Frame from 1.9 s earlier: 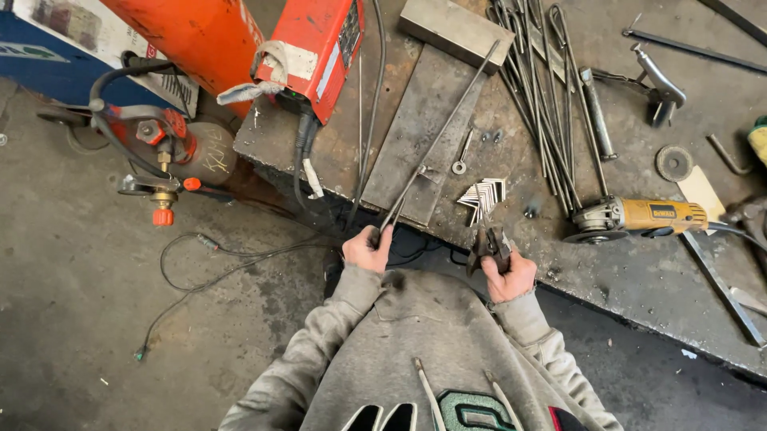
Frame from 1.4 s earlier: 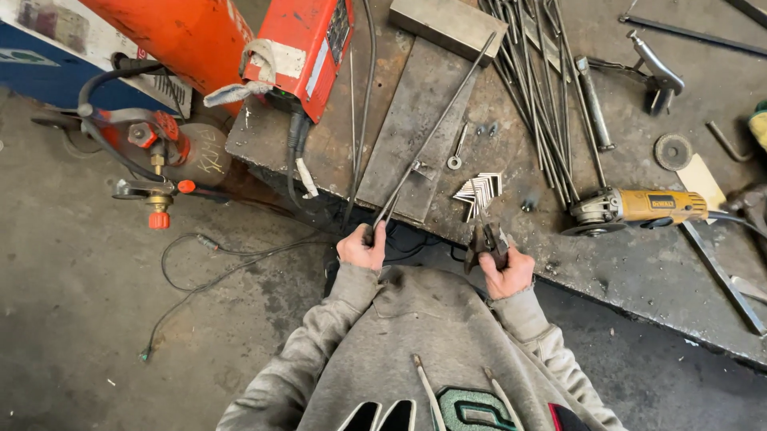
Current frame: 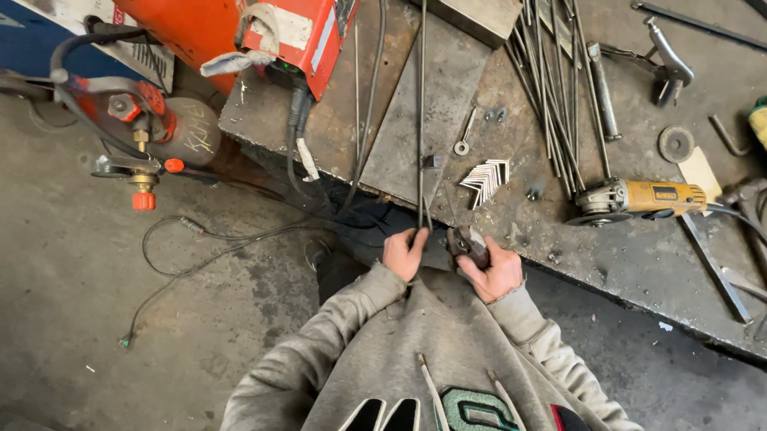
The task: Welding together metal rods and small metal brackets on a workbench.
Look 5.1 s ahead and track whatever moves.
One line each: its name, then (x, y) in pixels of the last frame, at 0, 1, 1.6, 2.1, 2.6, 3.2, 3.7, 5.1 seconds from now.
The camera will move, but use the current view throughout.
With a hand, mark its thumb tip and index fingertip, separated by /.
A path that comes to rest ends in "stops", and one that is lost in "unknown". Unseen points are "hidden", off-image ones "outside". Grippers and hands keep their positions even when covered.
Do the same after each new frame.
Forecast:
looped steel rod with small bracket: (422, 120) (405, 114) (405, 115) (373, 94) stops
welding electrode holder: (470, 247) (431, 236) (396, 216) (365, 198) stops
left hand: (426, 229)/(419, 239) (410, 215)/(410, 228) (394, 232)/(392, 239) (301, 157)/(309, 134) (322, 153)/(345, 98) (331, 157)/(356, 104) (333, 163)/(360, 114) (322, 139)/(346, 89)
right hand: (459, 259)/(480, 236) (415, 239)/(435, 230) (383, 224)/(410, 221) (350, 205)/(379, 211) (344, 198)/(372, 209) (345, 198)/(376, 210) (343, 198)/(374, 208) (343, 202)/(371, 204)

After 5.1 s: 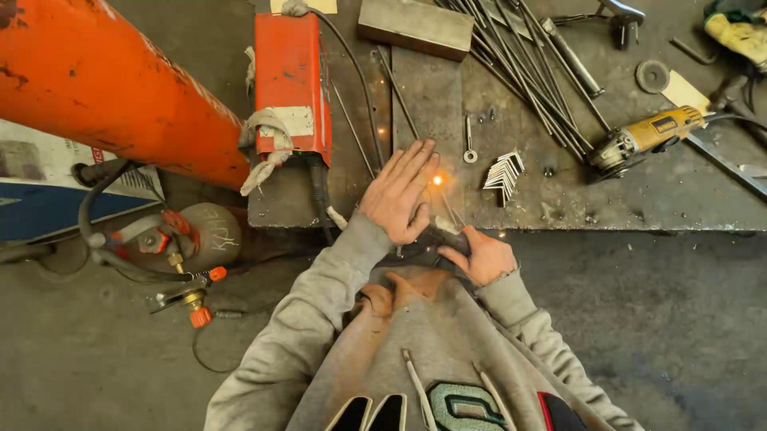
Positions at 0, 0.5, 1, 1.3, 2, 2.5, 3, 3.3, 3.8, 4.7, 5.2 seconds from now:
welding electrode holder: (452, 237) (454, 235) (457, 234) (460, 235) (458, 237) (458, 237) (458, 237) (459, 235) (458, 236) (461, 238) (486, 240)
left hand: (420, 204)/(433, 152) (421, 210)/(434, 154) (430, 215)/(448, 160) (438, 221)/(458, 167) (443, 228)/(465, 179) (444, 229)/(468, 179) (430, 218)/(446, 164) (432, 218)/(450, 165) (437, 221)/(454, 170) (444, 229)/(464, 179) (416, 221)/(420, 188)
right hand: (440, 249)/(465, 239) (443, 249)/(468, 234) (444, 248)/(471, 241) (446, 249)/(474, 243) (445, 247)/(467, 240) (446, 249)/(468, 232) (447, 251)/(470, 241) (447, 251)/(471, 242) (446, 250)/(473, 243) (446, 250)/(469, 236) (473, 251)/(492, 233)

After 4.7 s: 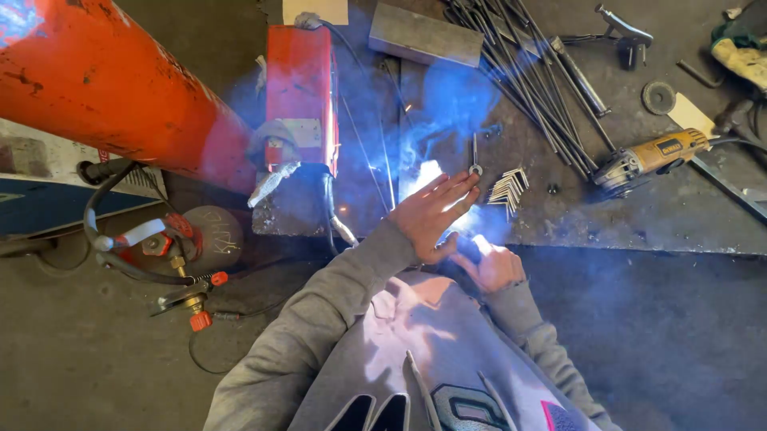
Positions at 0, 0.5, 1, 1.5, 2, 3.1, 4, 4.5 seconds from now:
looped steel rod with small bracket: (422, 148) (422, 148) (422, 148) (422, 148) (433, 160) (441, 161) (447, 158) (446, 153)
welding electrode holder: (469, 245) (493, 250) (554, 236) (581, 198) (564, 192) (578, 193) stops
small metal pick with ring end: (475, 153) (475, 153) (475, 153) (475, 153) (475, 153) (495, 140) (510, 182) (480, 179)
left hand: (453, 236)/(477, 187) (428, 227)/(433, 194) (514, 276)/(504, 251) (488, 251)/(489, 270) (470, 243)/(483, 253) (463, 255)/(450, 256) (478, 260)/(460, 244) (460, 253)/(455, 262)
right hand: (452, 257)/(476, 244) (480, 259)/(500, 242) (563, 245)/(550, 223) (592, 225)/(611, 208) (584, 221)/(605, 200) (493, 158)/(517, 149) (521, 174)/(523, 168) (499, 169)/(497, 163)

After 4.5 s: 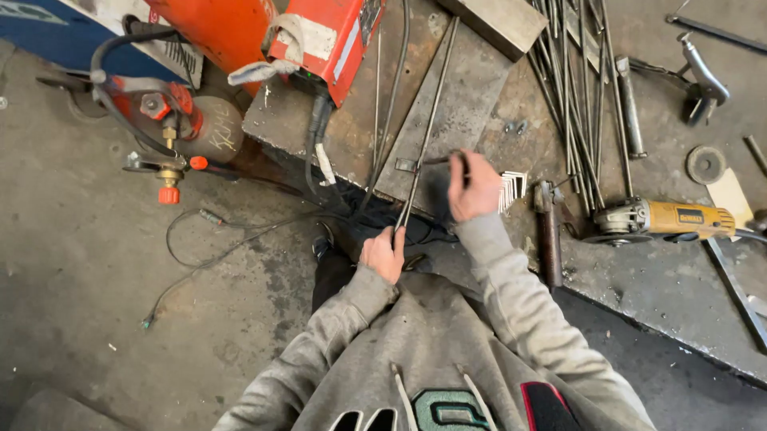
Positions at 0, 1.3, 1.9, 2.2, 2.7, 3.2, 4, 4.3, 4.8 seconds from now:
looped steel rod with small bracket: (429, 127) (441, 135) (439, 130) (439, 131) (440, 140) (438, 135) (435, 131) (440, 137) (434, 133)
small metal pick with ring end: (441, 160) (465, 161) (439, 162) (443, 169) (458, 165) (458, 160) (434, 162) (455, 165) (448, 168)
right hand: (460, 157)/(461, 150) (465, 159)/(467, 153) (460, 168)/(460, 157) (455, 168)/(457, 162) (458, 169)/(458, 161) (470, 166)/(467, 159) (446, 169)/(447, 165) (459, 169)/(459, 162) (464, 170)/(461, 165)

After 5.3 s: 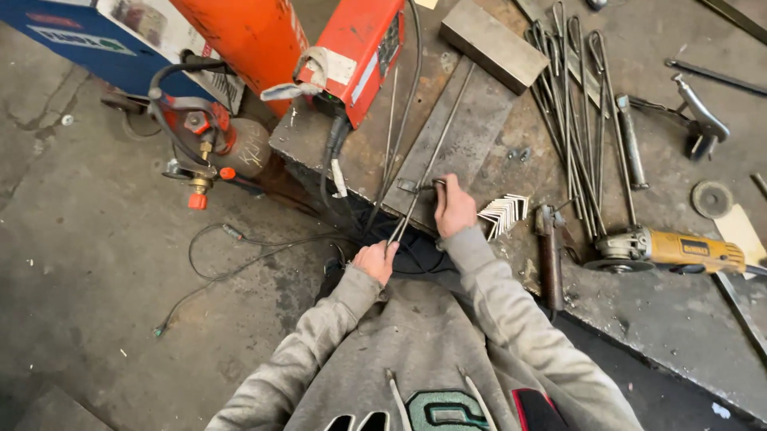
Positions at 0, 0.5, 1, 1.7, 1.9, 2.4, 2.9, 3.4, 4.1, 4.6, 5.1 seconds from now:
looped steel rod with small bracket: (434, 154) (435, 158) (435, 160) (434, 162) (434, 162) (442, 168) (440, 171) (438, 170) (433, 157) (445, 155) (440, 166)
small metal pick with ring end: (431, 184) (473, 193) (431, 188) (434, 188) (453, 178) (458, 171) (457, 169) (461, 182) (466, 201) (460, 176) (469, 177)
left hand: (396, 244)/(388, 253) (391, 245)/(387, 257) (393, 243)/(391, 263) (393, 243)/(391, 266) (394, 244)/(392, 267) (398, 246)/(397, 267) (396, 246)/(396, 265) (396, 250)/(390, 264) (391, 242)/(388, 241) (408, 245)/(395, 233) (405, 246)/(398, 247)
right hand: (448, 187)/(450, 179) (497, 193)/(493, 185) (444, 191)/(444, 183) (454, 190)/(451, 182) (466, 177)/(464, 172) (467, 165)/(466, 162) (462, 164)/(465, 159) (474, 175)/(476, 173) (482, 201)/(482, 194) (477, 175)/(476, 167) (480, 180)/(475, 175)

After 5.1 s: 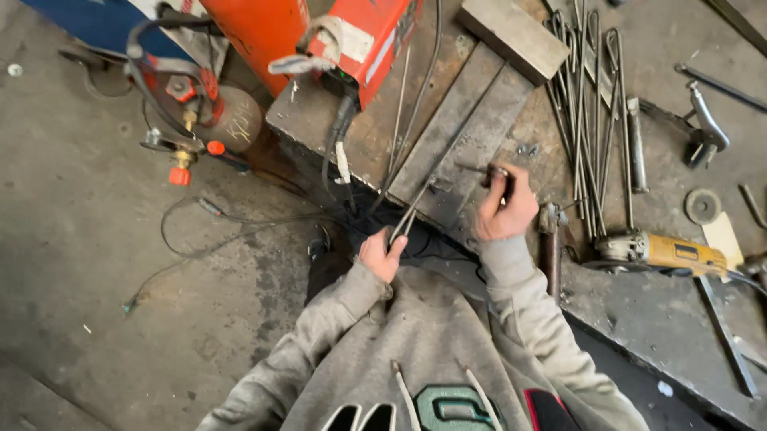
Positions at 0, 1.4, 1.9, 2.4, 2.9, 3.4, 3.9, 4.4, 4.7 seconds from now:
looped steel rod with small bracket: (447, 153) (454, 163) (454, 163) (453, 163) (456, 162) (463, 161) (462, 159) (466, 158) (475, 165)
welding electrode holder: (551, 250) (551, 250) (551, 250) (551, 250) (551, 250) (551, 250) (559, 253) (567, 289) (526, 287)
small metal pick with ring end: (478, 169) (475, 178) (473, 172) (489, 172) (495, 187) (476, 194) (472, 179) stops
left hand: (405, 235)/(396, 235) (406, 240)/(395, 241) (406, 241)/(396, 241) (404, 241)/(393, 235) (383, 244)/(386, 217) (401, 234)/(393, 237) (394, 224)/(393, 235) (400, 229)/(396, 244) (420, 242)/(412, 261)
right hand: (495, 175)/(490, 169) (484, 177)/(484, 168) (484, 168)/(483, 163) (500, 171)/(501, 164) (502, 198)/(505, 183) (486, 209)/(489, 188) (533, 270)/(571, 261) (549, 310)/(554, 287) (508, 297)/(515, 281)

